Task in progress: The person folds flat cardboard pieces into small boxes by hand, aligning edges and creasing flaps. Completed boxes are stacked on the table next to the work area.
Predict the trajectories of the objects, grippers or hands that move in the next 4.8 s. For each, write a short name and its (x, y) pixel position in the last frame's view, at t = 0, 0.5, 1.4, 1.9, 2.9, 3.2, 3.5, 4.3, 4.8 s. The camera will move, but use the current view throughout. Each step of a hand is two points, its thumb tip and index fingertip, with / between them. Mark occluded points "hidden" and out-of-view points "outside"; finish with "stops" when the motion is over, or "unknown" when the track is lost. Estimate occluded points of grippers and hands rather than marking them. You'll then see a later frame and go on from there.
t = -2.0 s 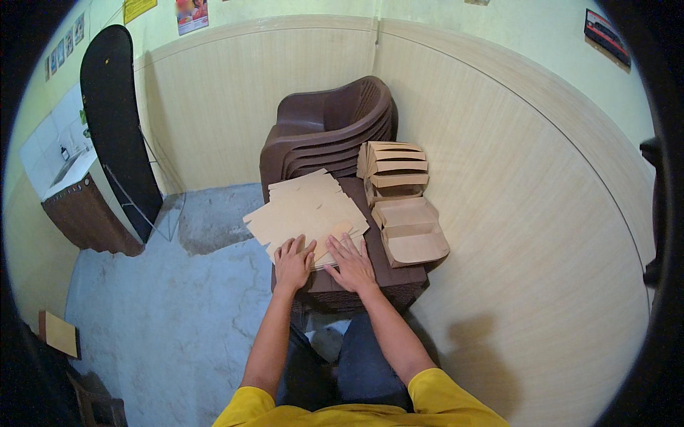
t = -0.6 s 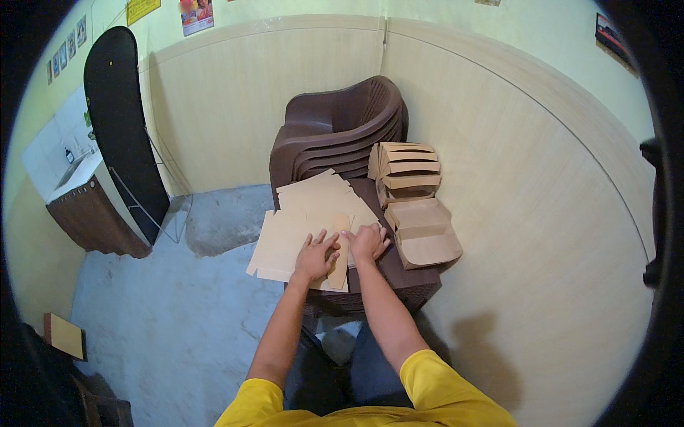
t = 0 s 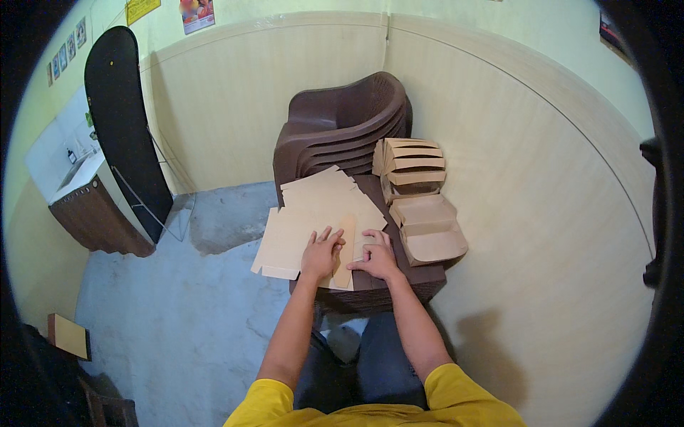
flat brown cardboard box blank: (305, 247) (306, 248) (322, 247) (318, 246) (341, 238) (339, 240) (336, 241) stops
left hand: (339, 246)/(342, 230) (326, 238)/(326, 221) (283, 251)/(287, 242) (285, 225)/(318, 224) (332, 254)/(334, 241) (333, 251)/(333, 238) (329, 254)/(327, 242) (325, 237)/(331, 228) (328, 239)/(328, 227)
right hand: (349, 267)/(367, 261) (350, 250)/(364, 251) (371, 239)/(370, 223) (327, 264)/(323, 247) (384, 226)/(357, 222) (369, 228)/(345, 226) (345, 234)/(328, 226) (316, 270)/(322, 248) (310, 260)/(341, 231)

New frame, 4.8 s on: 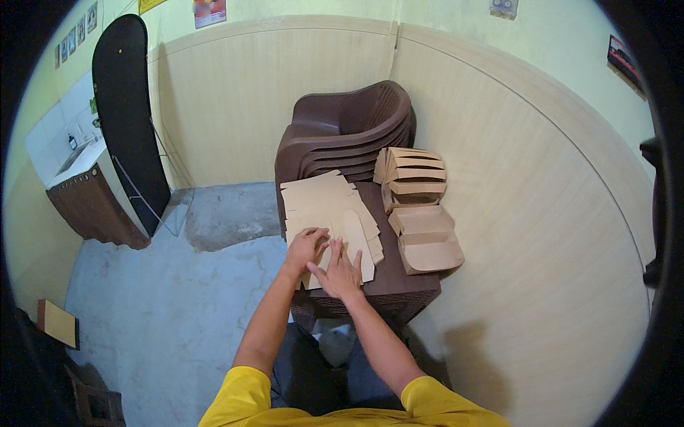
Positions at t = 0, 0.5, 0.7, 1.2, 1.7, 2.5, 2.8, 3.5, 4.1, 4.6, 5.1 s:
flat brown cardboard box blank: (332, 249) (333, 248) (332, 250) (329, 246) (316, 238) (329, 264) (331, 265) (331, 277) (317, 252) (331, 231) (333, 231)
left hand: (326, 244)/(327, 232) (323, 243)/(319, 233) (326, 242)/(320, 233) (279, 227)/(284, 223) (314, 262)/(306, 250) (303, 265)/(296, 247) (301, 262)/(279, 241) (291, 238)/(276, 217) (273, 259)/(267, 260) (327, 278)/(318, 272) (322, 278)/(322, 264)
right hand: (308, 264)/(340, 236) (314, 260)/(338, 237) (319, 292)/(343, 257) (328, 284)/(340, 256) (324, 280)/(324, 248) (362, 259)/(372, 241) (362, 258)/(369, 246) (365, 252)/(366, 244) (346, 224)/(347, 206) (337, 298)/(333, 272) (345, 279)/(344, 270)

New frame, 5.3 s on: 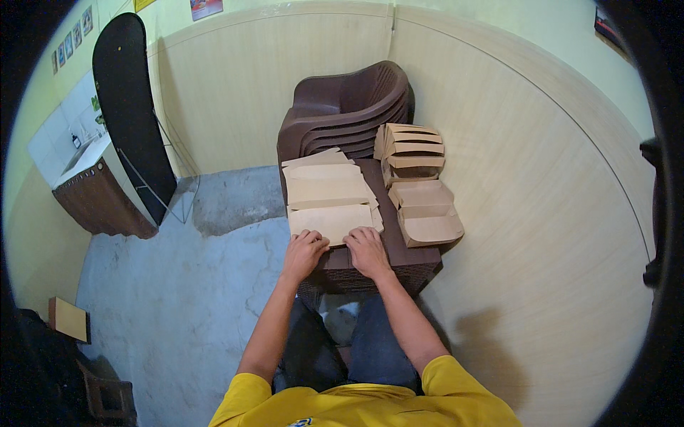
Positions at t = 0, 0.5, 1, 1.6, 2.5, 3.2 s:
left hand: (327, 250)/(326, 245) (329, 239)/(328, 235) (324, 234)/(323, 231) (321, 238)/(320, 235) stops
right hand: (350, 247)/(347, 240) (352, 227)/(351, 226) (347, 221)/(361, 207) (357, 216)/(369, 219) (359, 218)/(366, 221) (361, 211)/(375, 213)

